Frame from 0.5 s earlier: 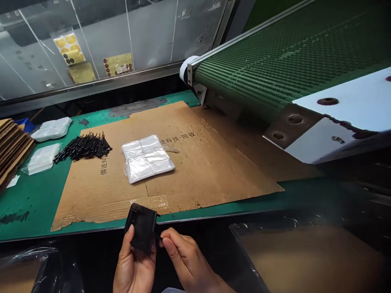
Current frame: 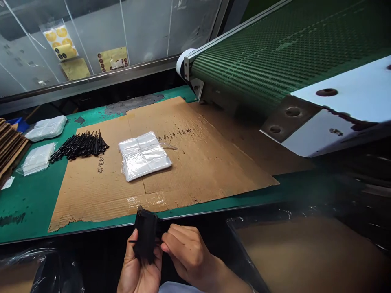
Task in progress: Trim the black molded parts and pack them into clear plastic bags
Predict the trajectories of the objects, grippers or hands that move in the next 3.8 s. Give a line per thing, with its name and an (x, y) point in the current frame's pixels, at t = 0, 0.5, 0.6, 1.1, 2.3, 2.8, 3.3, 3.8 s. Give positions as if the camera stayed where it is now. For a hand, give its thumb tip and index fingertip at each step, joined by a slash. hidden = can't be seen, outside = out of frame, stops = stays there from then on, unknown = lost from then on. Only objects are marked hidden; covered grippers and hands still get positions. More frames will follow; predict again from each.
black molded plastic part: (146, 234) (155, 251) (155, 251) (156, 252) (163, 286) (161, 287) (162, 280) (158, 252)
thin black trimming stick: (159, 240) (167, 240) (168, 246) (159, 262) (167, 259) (176, 287) (167, 290) (158, 292)
left hand: (137, 232)/(142, 229) (150, 239)/(151, 239) (150, 238)/(150, 235) (156, 241)/(154, 231) (152, 278)/(152, 250) (146, 275)/(151, 248) (154, 281)/(158, 235) (145, 232)/(146, 222)
right hand: (164, 241)/(166, 255) (178, 242)/(179, 255) (177, 253)/(178, 265) (170, 259)/(180, 272) (180, 258)/(187, 277) (185, 292)/outside outside/(179, 285) outside/(171, 283)

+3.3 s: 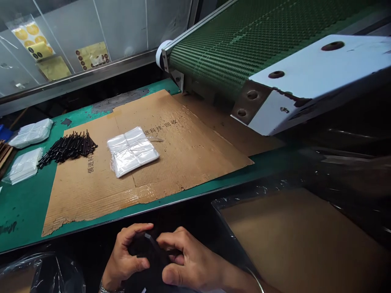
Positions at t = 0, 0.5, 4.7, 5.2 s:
black molded plastic part: (150, 260) (146, 237) (166, 197) (159, 174)
thin black trimming stick: (153, 268) (144, 273) (187, 155) (187, 155)
left hand: (143, 263)/(147, 223) (135, 221)/(136, 212) (156, 222)/(161, 205) unknown
right hand: (166, 273)/(166, 263) (163, 271)/(159, 262) (154, 175)/(154, 180) (128, 163)/(128, 160)

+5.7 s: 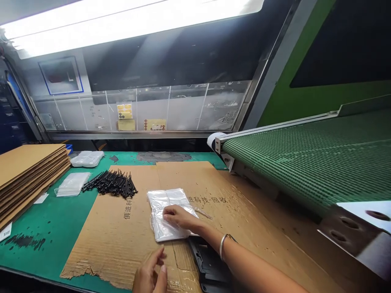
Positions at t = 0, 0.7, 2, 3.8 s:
black molded plastic part: (211, 265) (211, 265) (211, 265) outside
clear plastic bag: (171, 213) (178, 220) outside (162, 260)
left hand: (164, 262)/(164, 246) (162, 230)/(151, 210) outside (145, 259)/(146, 252)
right hand: (159, 216)/(165, 221) (168, 199)/(172, 208) outside outside

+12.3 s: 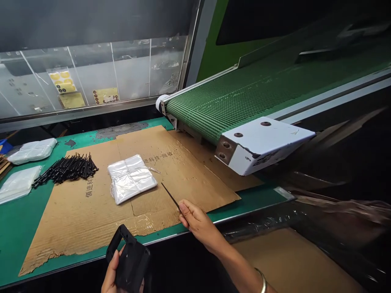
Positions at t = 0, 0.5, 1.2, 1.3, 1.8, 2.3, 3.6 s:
black molded plastic part: (129, 259) (130, 258) (146, 280) (141, 276) (143, 284) (142, 278) outside
thin black trimming stick: (174, 201) (149, 265) (156, 243) (157, 254) (149, 281) outside hidden
left hand: (121, 249)/(125, 245) (127, 259)/(128, 251) (141, 274)/(138, 274) (139, 270)/(136, 270) (144, 268)/(144, 248) (142, 262)/(140, 245) (132, 284)/(130, 263)
right hand: (178, 201)/(181, 216) (156, 272)/(155, 285) (166, 249)/(167, 267) (168, 256)/(170, 273) (158, 275)/(166, 290) outside outside

